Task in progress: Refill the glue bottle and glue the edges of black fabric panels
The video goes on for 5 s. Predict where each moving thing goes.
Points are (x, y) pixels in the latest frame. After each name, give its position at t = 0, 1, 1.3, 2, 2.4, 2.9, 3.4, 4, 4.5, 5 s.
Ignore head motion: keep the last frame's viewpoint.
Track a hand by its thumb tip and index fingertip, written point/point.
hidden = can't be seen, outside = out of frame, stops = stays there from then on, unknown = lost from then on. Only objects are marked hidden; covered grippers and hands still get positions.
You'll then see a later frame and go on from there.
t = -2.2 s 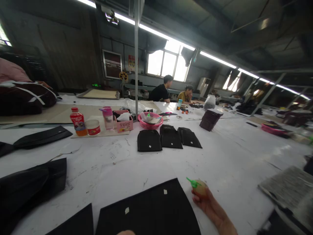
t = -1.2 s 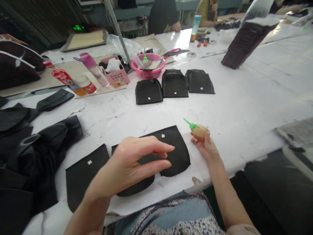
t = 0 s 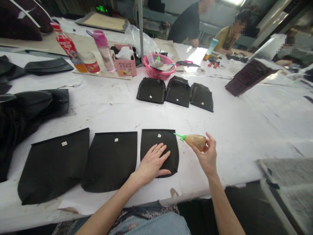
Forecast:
small amber glue squeeze bottle: (196, 142) (192, 139) (193, 141) (193, 138) (197, 145) (198, 147) (200, 154) (202, 159) (205, 162) (203, 160)
green nozzle cap: (182, 137) (180, 134) (180, 136) (181, 134) (183, 140) (184, 143) (185, 149) (187, 154) (190, 156) (193, 151)
left hand: (171, 172)/(170, 153) (171, 173)/(170, 153) (171, 172)/(170, 153) (171, 172)/(170, 152) (172, 172)/(170, 152) (171, 172)/(169, 153) (171, 172)/(170, 152) (171, 173)/(175, 161) (172, 174)/(175, 162) (173, 168)/(175, 156)
right hand: (191, 144)/(205, 133) (187, 141)/(196, 132) (188, 143)/(197, 134) (188, 140)/(198, 132) (192, 147)/(202, 139) (192, 149)/(202, 140) (195, 156)/(205, 147) (196, 161)/(207, 151) (205, 164)/(207, 157) (207, 157)/(199, 155)

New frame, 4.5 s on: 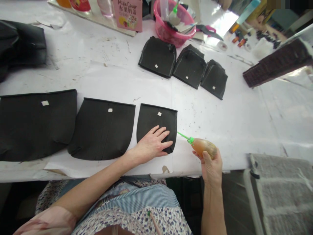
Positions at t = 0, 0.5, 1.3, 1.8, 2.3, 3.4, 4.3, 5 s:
small amber glue squeeze bottle: (204, 148) (202, 146) (179, 140) (159, 132) (140, 141) (121, 146) (107, 156) (119, 77)
green nozzle cap: (189, 140) (194, 136) (188, 129) (165, 125) (147, 133) (133, 126) (117, 130) (135, 55)
left hand: (167, 153)/(172, 143) (168, 148)/(173, 138) (186, 155)/(184, 133) (165, 144)/(159, 130) (153, 156)/(150, 135) (133, 165)/(136, 138) (102, 181)/(133, 138) (123, 124)/(127, 119)
right hand: (204, 150)/(207, 143) (209, 144)/(199, 140) (191, 137)/(169, 140) (162, 131)/(166, 125) (131, 134)/(143, 134) (112, 130)/(125, 133) (91, 138)/(108, 138) (115, 56)/(129, 63)

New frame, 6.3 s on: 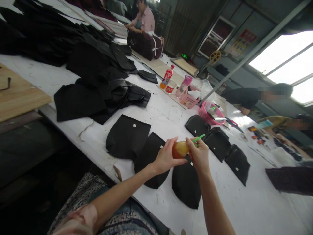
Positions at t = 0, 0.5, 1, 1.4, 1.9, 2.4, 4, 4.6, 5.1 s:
small amber glue squeeze bottle: (180, 149) (182, 162) (181, 167) (184, 187) (186, 180) (195, 212) (187, 207) (185, 208) (182, 205)
green nozzle cap: (195, 140) (199, 152) (203, 158) (203, 178) (204, 174) (216, 202) outside outside outside
left hand: (186, 161)/(179, 140) (189, 180)/(186, 162) (187, 184)/(187, 162) (186, 212)/(189, 183) (195, 202)/(190, 173) (197, 234)/(201, 207) (187, 231)/(197, 205) (185, 231)/(194, 205) (185, 227)/(191, 202)
right hand: (188, 137)/(189, 142) (187, 152)/(189, 154) (189, 156)/(191, 159) (190, 179)/(192, 179) (195, 171)/(196, 173) (204, 201)/(203, 199) outside/(267, 228) unknown

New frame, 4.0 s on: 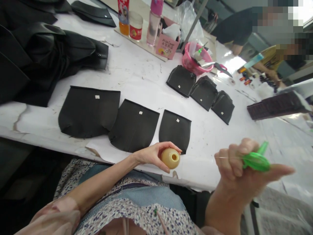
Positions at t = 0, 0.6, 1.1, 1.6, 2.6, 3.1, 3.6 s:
small amber glue squeeze bottle: (170, 158) (169, 158) (167, 157) (169, 159) (167, 151) (165, 149) (167, 130)
green nozzle cap: (257, 161) (297, 149) outside outside hidden hidden outside
left hand: (170, 175)/(180, 153) (170, 175)/(179, 153) (172, 171)/(177, 152) (169, 171)/(176, 153) (170, 164)/(172, 146) (168, 159)/(169, 142) (171, 140)/(170, 124)

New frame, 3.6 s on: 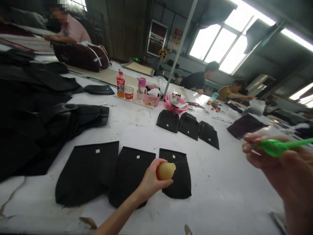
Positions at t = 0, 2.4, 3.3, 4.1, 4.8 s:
small amber glue squeeze bottle: (165, 171) (153, 142) stops
green nozzle cap: (276, 147) (183, 120) (199, 121) (195, 156) (183, 174)
white tissue: (154, 92) (159, 89) (176, 131) (156, 128) (164, 144)
left hand: (172, 182)/(167, 164) (157, 90)/(155, 90) (176, 128)/(172, 130) (151, 129)/(151, 127) (157, 146)/(157, 144)
right hand: (278, 147)/(259, 140) (180, 121)/(178, 123) (193, 123)/(192, 123) (191, 158)/(192, 158) (181, 175)/(182, 171)

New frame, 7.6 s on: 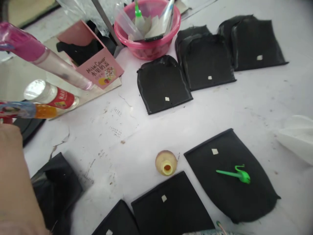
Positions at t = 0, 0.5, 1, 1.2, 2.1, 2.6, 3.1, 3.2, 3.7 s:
white tissue: hidden (287, 135) outside stops
red-labeled plastic drink bottle: outside hidden outside hidden hidden hidden outside outside (123, 220)

